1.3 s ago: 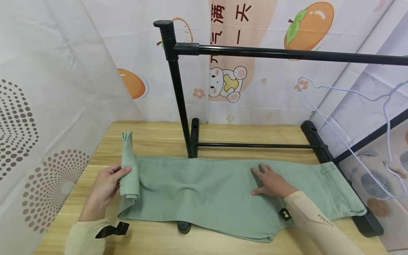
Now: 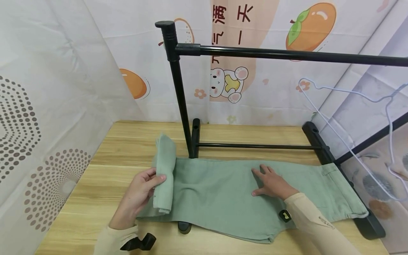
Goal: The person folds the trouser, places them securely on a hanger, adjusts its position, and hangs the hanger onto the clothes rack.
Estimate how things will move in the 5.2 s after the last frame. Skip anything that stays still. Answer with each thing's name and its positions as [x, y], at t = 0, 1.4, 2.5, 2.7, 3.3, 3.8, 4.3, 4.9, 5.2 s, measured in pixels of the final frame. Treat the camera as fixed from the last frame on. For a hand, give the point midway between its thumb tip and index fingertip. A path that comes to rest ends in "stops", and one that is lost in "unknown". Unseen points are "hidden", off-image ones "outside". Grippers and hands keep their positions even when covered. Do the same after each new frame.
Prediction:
light green trousers: [239, 195] [242, 196] [245, 200] [245, 200] [246, 205] [248, 210] [260, 183] [258, 187] [259, 190]
left hand: [163, 175] [196, 179] [217, 185] [217, 185] [218, 185] [220, 185] stops
right hand: [252, 185] [249, 188] [241, 183] [238, 182] [229, 185] [225, 192] [220, 199] [215, 195] [215, 194]

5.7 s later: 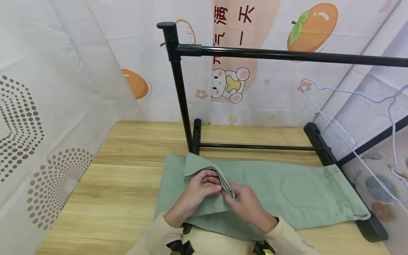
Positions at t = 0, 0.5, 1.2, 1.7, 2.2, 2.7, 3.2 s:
light green trousers: [261, 191] [264, 190] [268, 190] [252, 198] [258, 196] [262, 197] [266, 195]
left hand: [218, 183] [220, 195] [200, 199] [180, 195] [171, 196] [166, 196] [167, 197]
right hand: [223, 196] [225, 189] [231, 187] [240, 180] [260, 182] [270, 182] [275, 172]

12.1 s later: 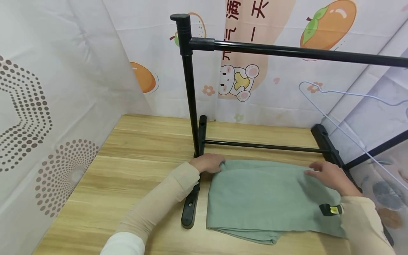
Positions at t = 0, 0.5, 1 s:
right hand: [310, 171] [272, 165] [265, 176]

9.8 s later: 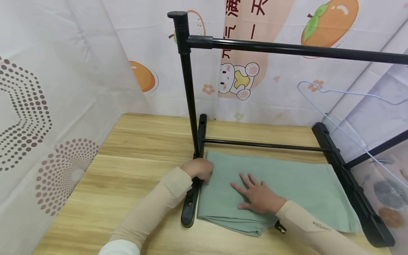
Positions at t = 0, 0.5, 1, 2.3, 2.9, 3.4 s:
right hand: [234, 196] [290, 198] [294, 185] unknown

